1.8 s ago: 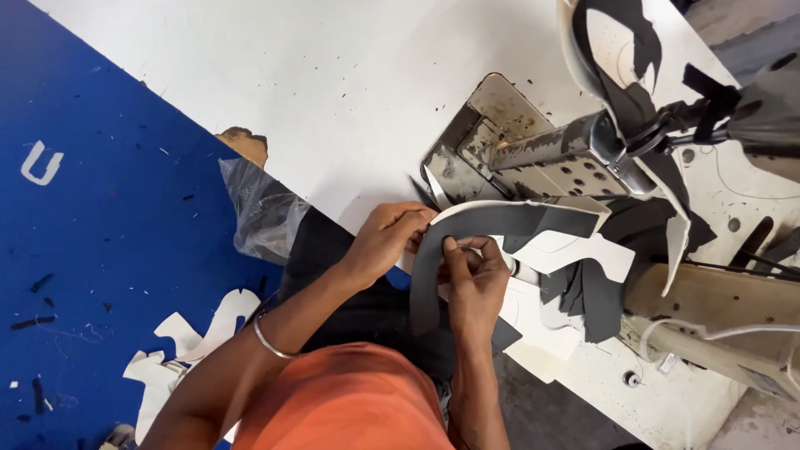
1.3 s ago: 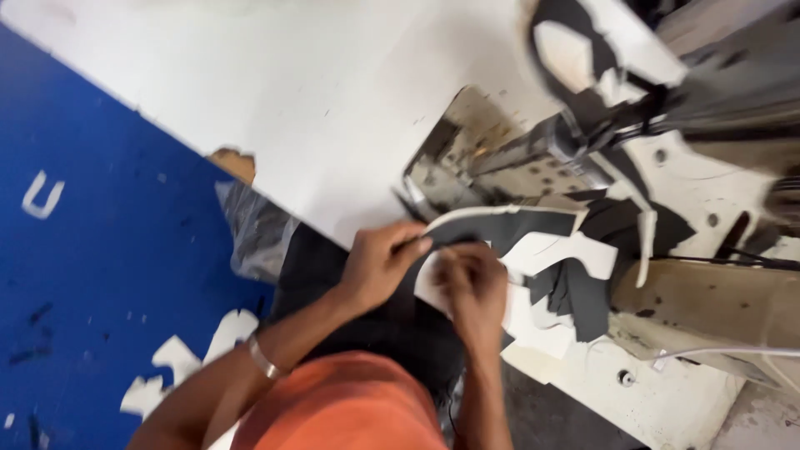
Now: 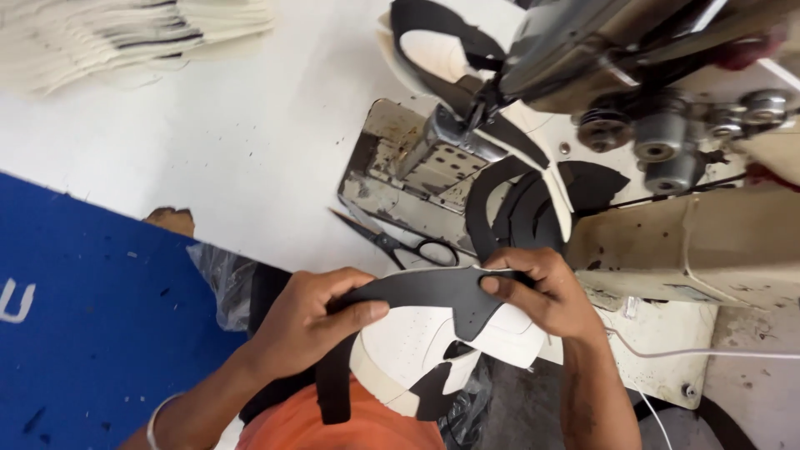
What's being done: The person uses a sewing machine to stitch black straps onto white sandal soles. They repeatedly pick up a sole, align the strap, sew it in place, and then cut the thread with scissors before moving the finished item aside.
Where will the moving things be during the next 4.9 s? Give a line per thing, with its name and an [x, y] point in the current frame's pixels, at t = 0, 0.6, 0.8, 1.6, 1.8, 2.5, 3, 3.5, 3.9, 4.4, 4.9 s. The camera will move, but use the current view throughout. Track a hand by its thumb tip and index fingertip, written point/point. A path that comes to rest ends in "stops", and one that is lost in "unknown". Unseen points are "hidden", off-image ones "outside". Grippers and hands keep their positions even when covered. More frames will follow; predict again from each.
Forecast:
white shoe upper with black trim: [460, 75] [460, 75] [460, 75] [460, 75] [460, 75] [460, 75] [460, 75] [460, 75] [460, 75] outside outside
white shoe upper panel: [438, 344] [420, 337] [422, 334] [447, 209] [438, 189] [452, 162] [493, 188] [501, 189] [521, 183] stops
curved black strap: [406, 288] [391, 280] [399, 283] [451, 159] [442, 133] [450, 114] [457, 149] [463, 159] [469, 167] stops
black-handled scissors: [385, 240] [385, 240] [385, 240] [385, 240] [385, 240] [385, 240] [385, 240] [385, 240] [385, 240] [413, 245] [426, 177]
left hand: [382, 309]/[380, 299] [371, 285]/[368, 303] [381, 288]/[379, 292] [430, 172]/[461, 157] [430, 131]/[457, 126] [434, 128]/[460, 111] [455, 168]/[466, 143] [457, 178]/[464, 151] [364, 117]/[335, 86] outside [350, 12]/outside
right hand: [487, 284]/[487, 284] [477, 276]/[472, 279] [481, 286]/[477, 284] [529, 166]/[546, 140] [525, 151]/[527, 132] [390, 265]/[440, 182] [538, 255]/[477, 195] [542, 245]/[486, 184] [480, 279]/[512, 246] [431, 302]/[398, 265] [423, 227]/[400, 191]

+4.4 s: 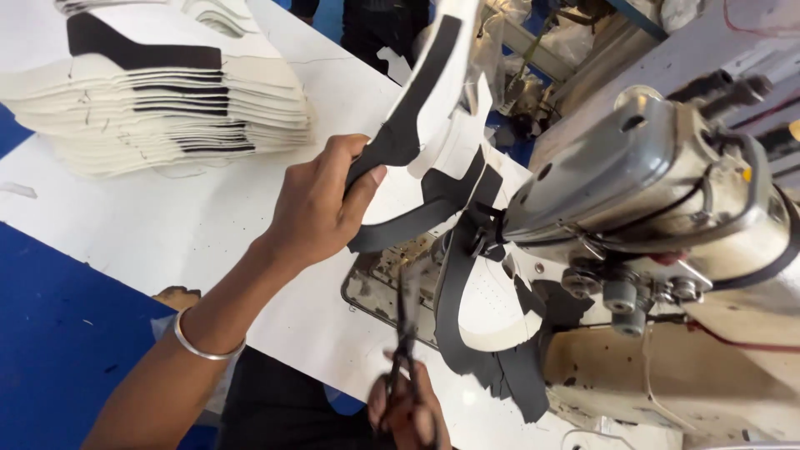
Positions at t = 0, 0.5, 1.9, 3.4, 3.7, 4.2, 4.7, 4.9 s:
white shoe upper panel: [498, 294] [498, 294] [490, 289] [495, 270] [494, 277] [499, 276] [507, 273] [509, 272]
curved black strap: [452, 281] [452, 281] [457, 276] [463, 258] [476, 242] [468, 246] stops
black-handled scissors: [405, 335] [434, 284] [453, 280] [453, 280] [453, 280] [453, 280] hidden hidden
left hand: [373, 168]/[359, 147] [383, 179]/[369, 160] [454, 271]/[463, 253] [457, 253]/[455, 244] [460, 270]/[462, 258] [459, 281]/[459, 268] [456, 284]/[456, 270] [447, 285]/[455, 266]
right hand: [416, 388]/[388, 352] [416, 323]/[399, 290] [504, 339]/[478, 276] [510, 294]/[494, 251] [509, 301]/[492, 255] [501, 327]/[485, 261] [477, 325]/[488, 255] [476, 322]/[489, 253]

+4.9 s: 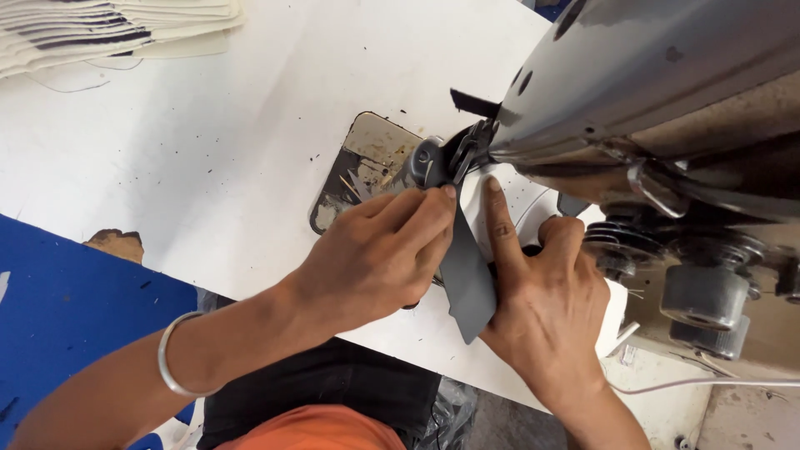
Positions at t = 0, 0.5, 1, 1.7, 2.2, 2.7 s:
white shoe upper panel: [525, 219] [517, 227] [511, 245] [506, 249] [487, 246] [500, 243]
curved black strap: [448, 172] [446, 176] [443, 175] [447, 192] [437, 191] [449, 186]
left hand: [427, 236]/[439, 210] [423, 241]/[434, 219] [421, 225]/[432, 203] [397, 216]/[439, 192] [425, 234]/[432, 207] [445, 203]/[451, 179]
right hand: [477, 279]/[496, 183] [450, 296]/[510, 197] [399, 295]/[501, 216] [431, 281]/[496, 216] [446, 282]/[479, 239] [453, 265]/[488, 223]

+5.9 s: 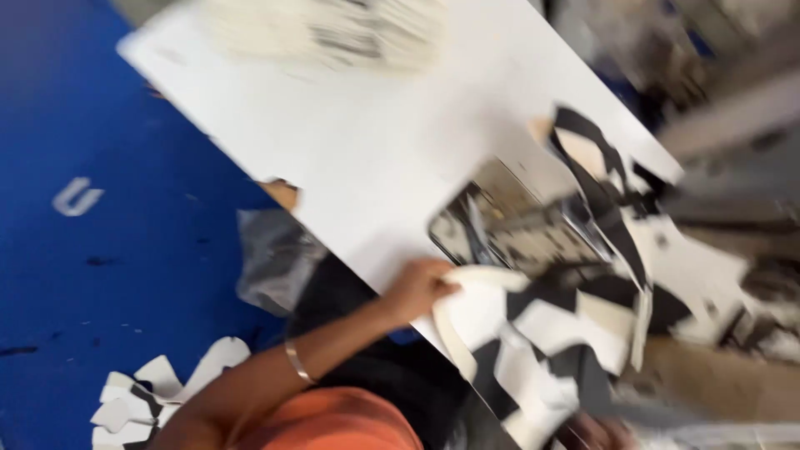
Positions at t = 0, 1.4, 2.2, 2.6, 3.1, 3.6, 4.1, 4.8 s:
white shoe upper panel: [525, 344] [570, 397] [530, 395] [523, 392] [558, 402] [615, 264] [611, 245] [631, 264]
curved black strap: hidden [522, 353] [502, 336] [495, 332] [528, 367] [589, 245] [584, 227] [582, 226]
left hand: [459, 289]/[451, 284] [472, 359]/[471, 345] [478, 349]/[473, 336] [476, 323]/[463, 338] [509, 372]/[502, 363] [568, 241]/[608, 244] [564, 220]/[586, 226] [579, 238]/[601, 223]
right hand: [541, 440]/[550, 429] [603, 395]/[582, 359] [568, 364]/[562, 368] [563, 360]/[552, 356] [565, 387]/[569, 379] [646, 280]/[660, 273] [623, 253]/[639, 245] [553, 354]/[576, 272]

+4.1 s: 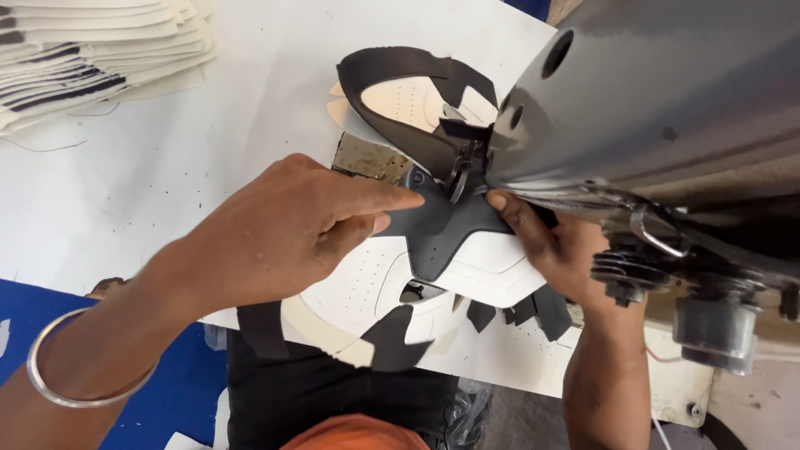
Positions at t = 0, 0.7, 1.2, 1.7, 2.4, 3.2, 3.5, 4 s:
white shoe upper panel: [419, 110] [419, 110] [419, 110] [419, 110] [302, 101] [374, 85] [338, 39] hidden
curved black strap: [360, 103] [360, 103] [360, 103] [360, 103] [270, 231] [329, 206] [333, 89] hidden
black-handled scissors: [365, 318] [365, 318] [365, 318] [365, 318] [339, 375] [344, 358] [357, 354] [444, 362]
white shoe upper panel: [400, 281] [432, 305] [473, 289] [479, 255] [504, 272] stops
curved black strap: [406, 219] [378, 245] [416, 272] [412, 258] [432, 272] [432, 272] [432, 272] [438, 260]
left hand: [378, 221]/[419, 207] [405, 237]/[427, 202] [429, 243]/[432, 205] [415, 245]/[418, 206] [193, 110]/[148, 78] [266, 159]/[241, 149] [410, 209]/[349, 117] [435, 273]/[440, 231]
right hand: [494, 205]/[512, 183] [458, 359]/[430, 271] [536, 303]/[459, 241] [534, 275]/[530, 204] [391, 413]/[347, 346] [382, 302]/[370, 237] [370, 340]/[381, 286] [529, 286]/[531, 199]

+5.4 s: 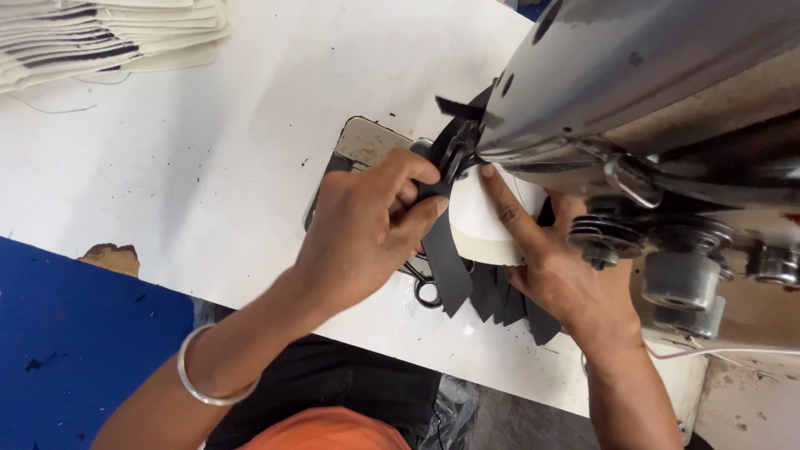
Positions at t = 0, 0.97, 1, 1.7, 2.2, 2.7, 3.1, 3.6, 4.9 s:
white shoe upper panel: [494, 215] [501, 223] [500, 222] [508, 222] [506, 228] [499, 243] [495, 248] [482, 255] [474, 257]
curved black strap: [438, 194] [441, 183] [440, 183] [433, 180] [432, 181] [428, 184] [432, 185] [424, 218] [425, 215]
left hand: [443, 202]/[430, 182] [430, 229]/[422, 225] [431, 230]/[422, 225] [417, 239]/[423, 225] [414, 242]/[422, 225] [405, 239]/[415, 222] [403, 227]/[422, 206] [424, 245]/[427, 204] [412, 238]/[418, 201]
right hand: [510, 266]/[484, 173] [491, 286]/[478, 192] [489, 286]/[479, 194] [479, 296]/[480, 190] [430, 292]/[488, 196] [385, 295]/[486, 217] [374, 292]/[489, 216] [443, 281]/[476, 231] [446, 280]/[472, 242]

